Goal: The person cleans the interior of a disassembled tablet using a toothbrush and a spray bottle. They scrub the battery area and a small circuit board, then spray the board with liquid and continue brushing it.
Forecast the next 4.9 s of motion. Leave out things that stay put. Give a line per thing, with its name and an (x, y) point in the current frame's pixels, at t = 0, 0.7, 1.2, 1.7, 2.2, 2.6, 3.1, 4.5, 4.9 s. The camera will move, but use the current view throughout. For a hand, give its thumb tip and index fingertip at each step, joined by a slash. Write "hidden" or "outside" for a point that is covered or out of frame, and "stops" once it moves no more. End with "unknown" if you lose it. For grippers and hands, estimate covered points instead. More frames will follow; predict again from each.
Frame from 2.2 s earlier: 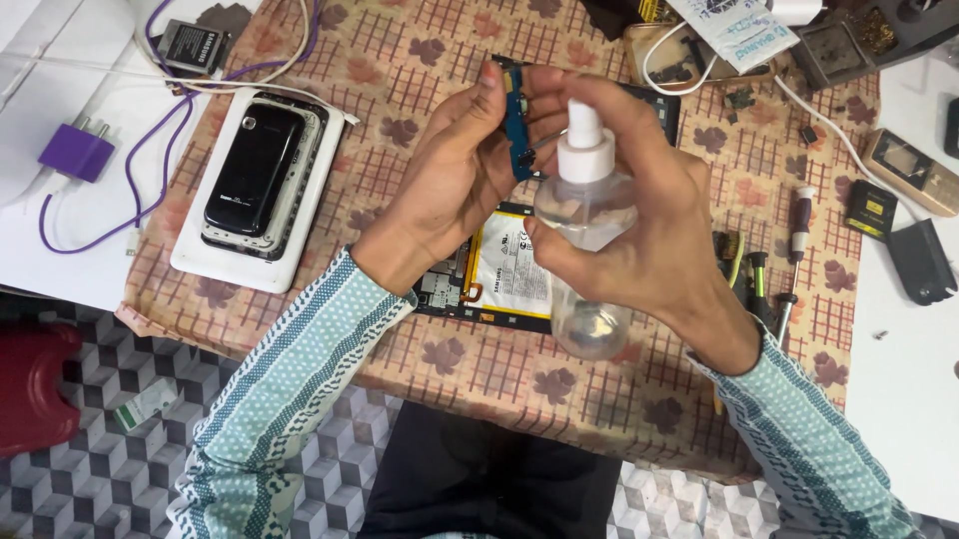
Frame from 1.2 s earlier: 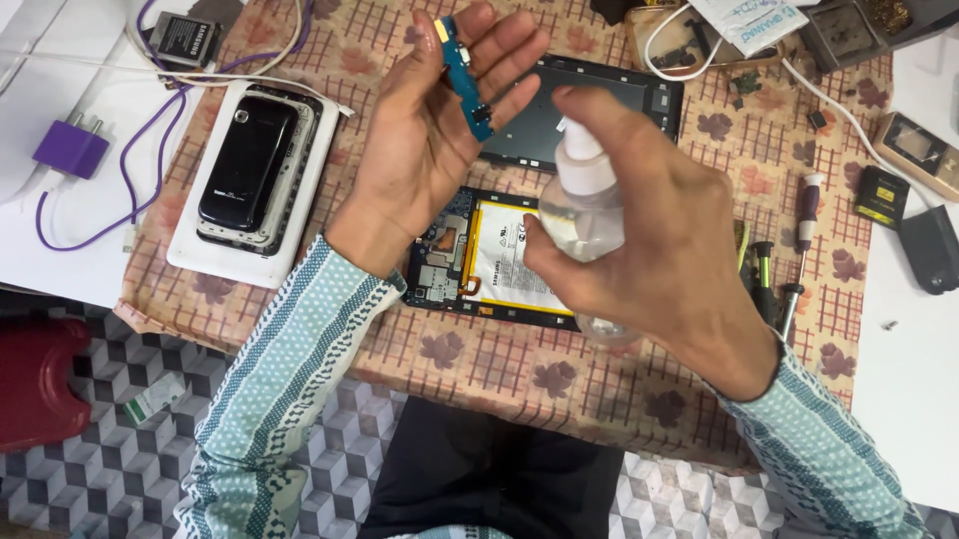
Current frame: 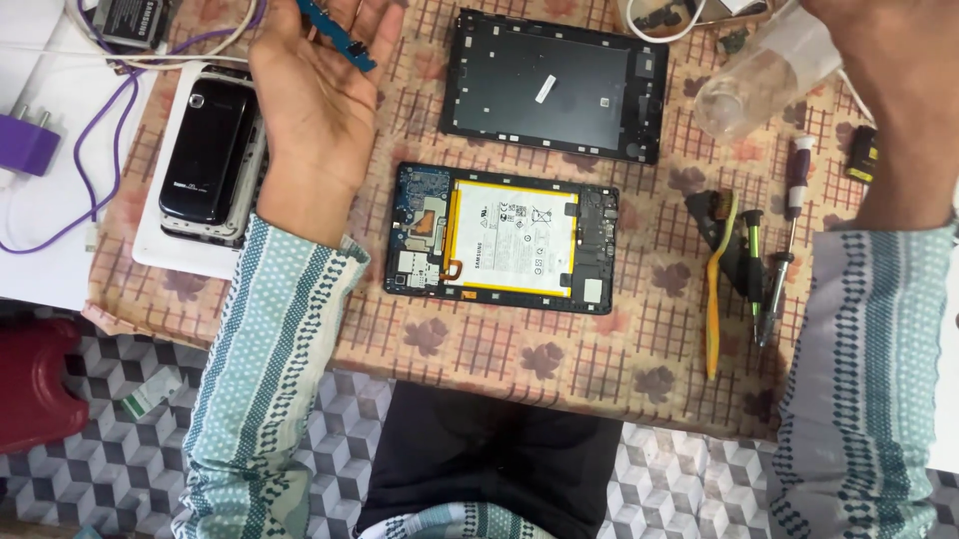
clear plastic spray bottle: (693, 131) (657, 136) stops
small blue circuit board: (333, 30) (313, 43) (391, 245) (407, 293) (425, 299) (409, 300) (430, 304) (437, 311) (447, 313)
yellow-orange toothbrush: (713, 281) (716, 278) (600, 335) (464, 349) (471, 366) (462, 378) (470, 366) (503, 398) (500, 389)
left hand: outside outside (357, 190)/(401, 191) (351, 232)/(428, 227) (368, 228)/(451, 260) (331, 241)/(437, 273) (353, 236)/(455, 269) (467, 273)/(443, 280) (399, 247)/(478, 284)

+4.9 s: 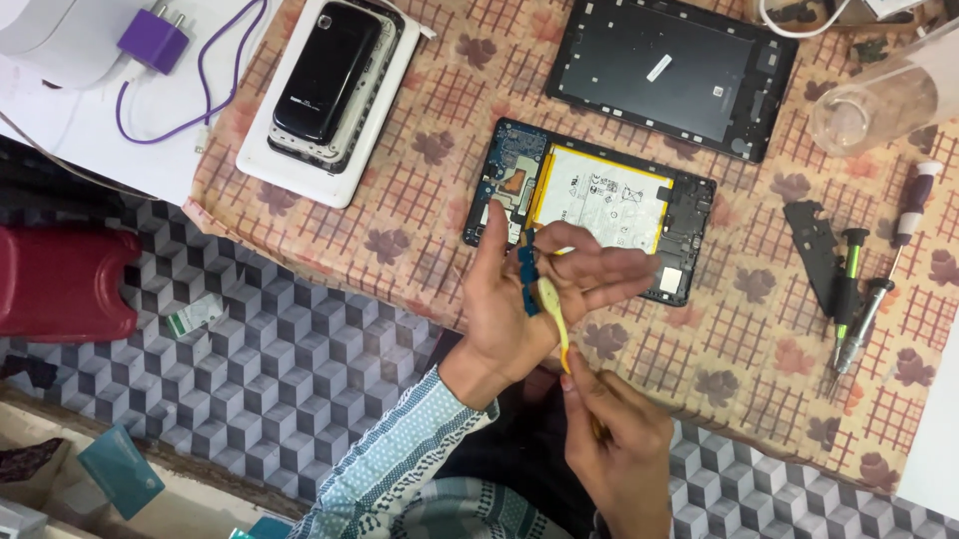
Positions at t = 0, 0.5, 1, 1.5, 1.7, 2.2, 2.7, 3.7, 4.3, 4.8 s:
small blue circuit board: (529, 274) (500, 279) (497, 276) (499, 282) (493, 278) (504, 270) (515, 279) (534, 295) (515, 294) (508, 291)
yellow-orange toothbrush: (565, 359) (557, 367) (544, 378) (562, 355) (547, 367) (545, 373) (553, 377) (554, 347) (558, 340) (577, 349)
left hand: (491, 202)/(568, 250) (489, 218)/(541, 246) (485, 218)/(529, 254) (479, 222)/(521, 275) (480, 223)/(522, 272) (497, 207)/(529, 221) (502, 202)/(513, 254) (466, 217)/(571, 297) (472, 198)/(541, 269) (507, 209)/(552, 239)
right hand: (570, 387)/(572, 349) (566, 394)/(568, 356) (557, 403)/(555, 363) (564, 389)/(562, 353) (559, 392)/(557, 353) (559, 395)/(558, 355) (558, 400)/(561, 362) (565, 379)/(561, 336) (569, 378)/(564, 334) (581, 377)/(588, 340)

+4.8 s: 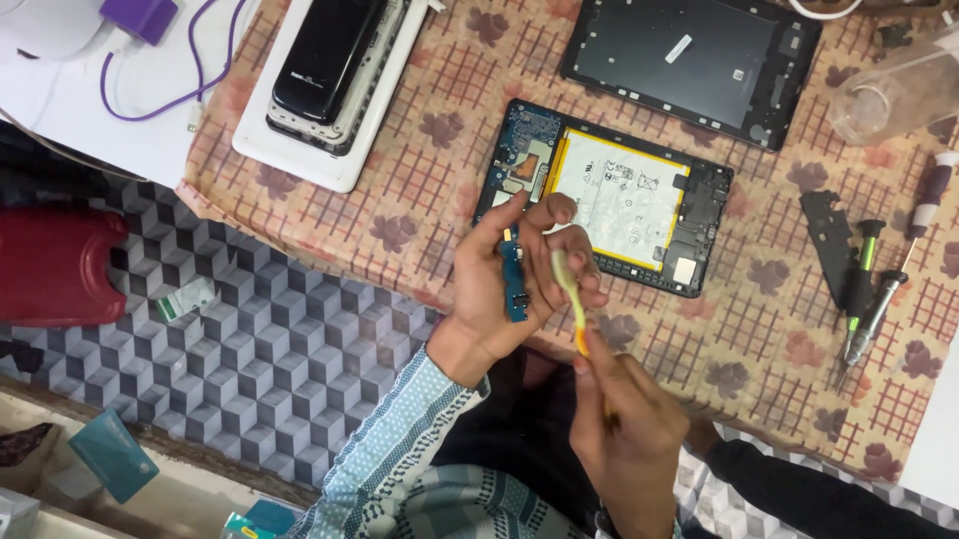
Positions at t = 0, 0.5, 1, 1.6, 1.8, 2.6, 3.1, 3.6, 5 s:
small blue circuit board: (514, 277) (548, 310) (561, 294) (571, 306) (564, 308) (540, 266) (521, 257) (540, 260) (536, 260)
yellow-orange toothbrush: (581, 337) (605, 325) (637, 282) (657, 300) (629, 297) (578, 361) (605, 361) (587, 325) (584, 324)
left hand: (515, 191)/(561, 224) (527, 235)/(590, 250) (517, 212)/(660, 255) (507, 219)/(660, 240) (564, 246)/(651, 231) (432, 216)/(588, 190) (492, 203)/(580, 185) (528, 305)/(605, 185) (566, 233)/(605, 175)
right hand: (584, 365)/(594, 329) (569, 349)/(597, 318) (615, 309)/(637, 283) (599, 302)/(632, 273) (600, 294)/(624, 259) (590, 373)/(591, 339) (608, 373)/(609, 335) (589, 352)/(593, 304) (590, 360)/(592, 301)

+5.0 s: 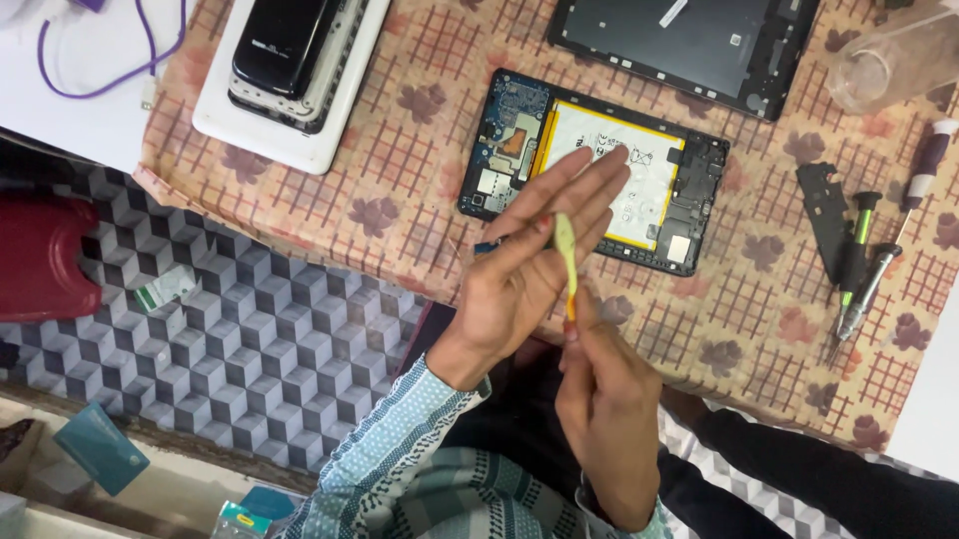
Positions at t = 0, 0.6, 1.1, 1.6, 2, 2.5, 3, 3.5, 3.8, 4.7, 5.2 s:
small blue circuit board: (518, 244) (526, 243) (583, 279) (561, 265) (566, 292) (546, 267) (561, 290) (551, 292) (561, 283) (530, 277) (527, 272)
yellow-orange toothbrush: (571, 308) (647, 326) (670, 290) (615, 318) (580, 326) (562, 342) (559, 340) (560, 329) (569, 319) (554, 347) (551, 358)
left hand: (549, 215)/(589, 151) (548, 233)/(619, 175) (607, 246)/(663, 176) (511, 148)/(645, 155) (526, 175)/(669, 203) (459, 190)/(651, 205) (465, 234)/(643, 204) (462, 229)/(645, 187) (495, 213)/(648, 209) (444, 187)/(623, 221) (430, 185)/(608, 234)
right hand: (578, 345)/(579, 285) (625, 339)/(631, 314) (609, 306)/(643, 278) (612, 333)/(608, 301) (586, 342)/(573, 359) (572, 353)/(563, 368) (565, 353)/(551, 371) (568, 345)/(552, 345) (571, 338)/(558, 338) (563, 354)/(548, 358) (560, 366)/(549, 366)

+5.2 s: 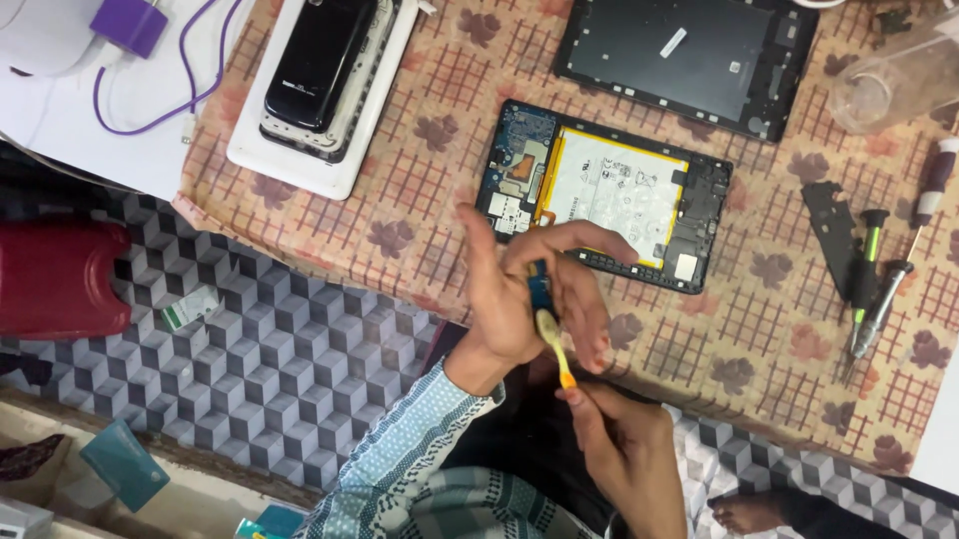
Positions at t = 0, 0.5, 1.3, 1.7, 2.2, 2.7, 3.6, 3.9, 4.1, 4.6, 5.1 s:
small blue circuit board: (539, 296) (540, 291) (537, 293) (538, 299) (541, 295) (510, 284) (523, 296) (505, 287) (498, 288) (488, 280) (486, 278)
yellow-orange toothbrush: (566, 379) (556, 364) (568, 337) (561, 344) (570, 346) (545, 361) (551, 366) (542, 376) (546, 353) (551, 373) (550, 372)
left hand: (445, 213)/(622, 259) (444, 221)/(619, 256) (442, 221)/(607, 247) (444, 202)/(604, 251) (454, 203)/(603, 264) (417, 252)/(574, 287) (468, 257)/(571, 288) (431, 251)/(552, 287) (418, 250)/(540, 286) (403, 246)/(538, 285) (398, 248)/(526, 294)
right hand: (575, 388)/(564, 387) (567, 375)/(555, 374) (576, 356)/(561, 361) (572, 364)/(561, 372) (580, 365)/(568, 366) (557, 375)/(537, 398) (556, 375)/(544, 396) (548, 386)/(540, 396) (550, 379)/(544, 387) (558, 389)/(546, 398) (558, 388)/(548, 399)

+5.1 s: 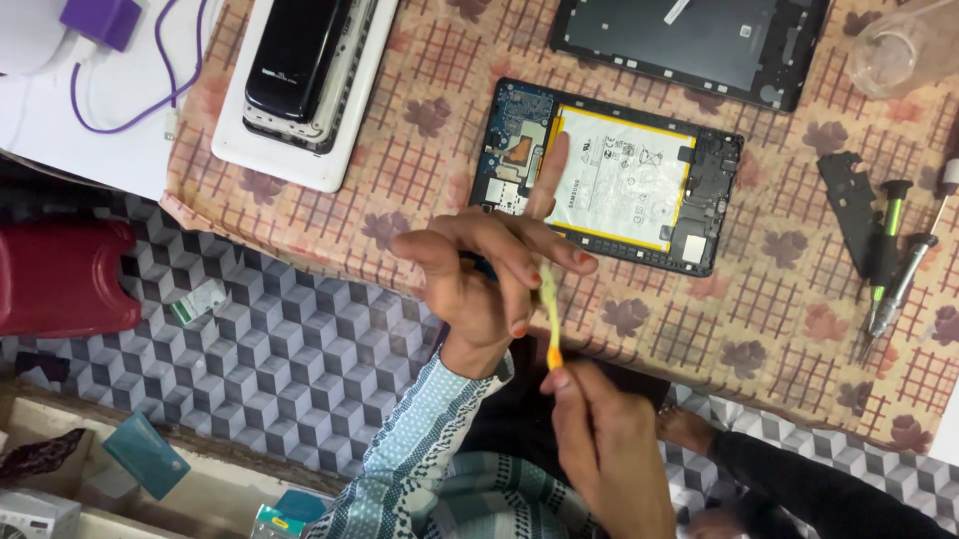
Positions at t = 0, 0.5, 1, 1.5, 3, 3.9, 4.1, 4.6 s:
small blue circuit board: (479, 265) (509, 262) (510, 269) (514, 258) (554, 279) (534, 259) hidden hidden
yellow-orange toothbrush: (554, 358) (582, 343) (591, 345) (588, 339) (601, 318) (570, 329) (569, 341) (561, 357)
left hand: (385, 238)/(523, 280) (424, 158)/(507, 239) (431, 161)/(538, 236) (433, 165)/(554, 254) (535, 232)/(560, 209) (485, 238)/(509, 250) (494, 247)/(511, 275) (484, 234)/(486, 264)
right hand: (563, 374)/(553, 385) (588, 355)/(590, 344) (595, 353)/(603, 338) (593, 358)/(604, 342) (602, 301)/(612, 290) (573, 354)/(563, 344) (574, 357)/(566, 347) (565, 376)/(564, 365)

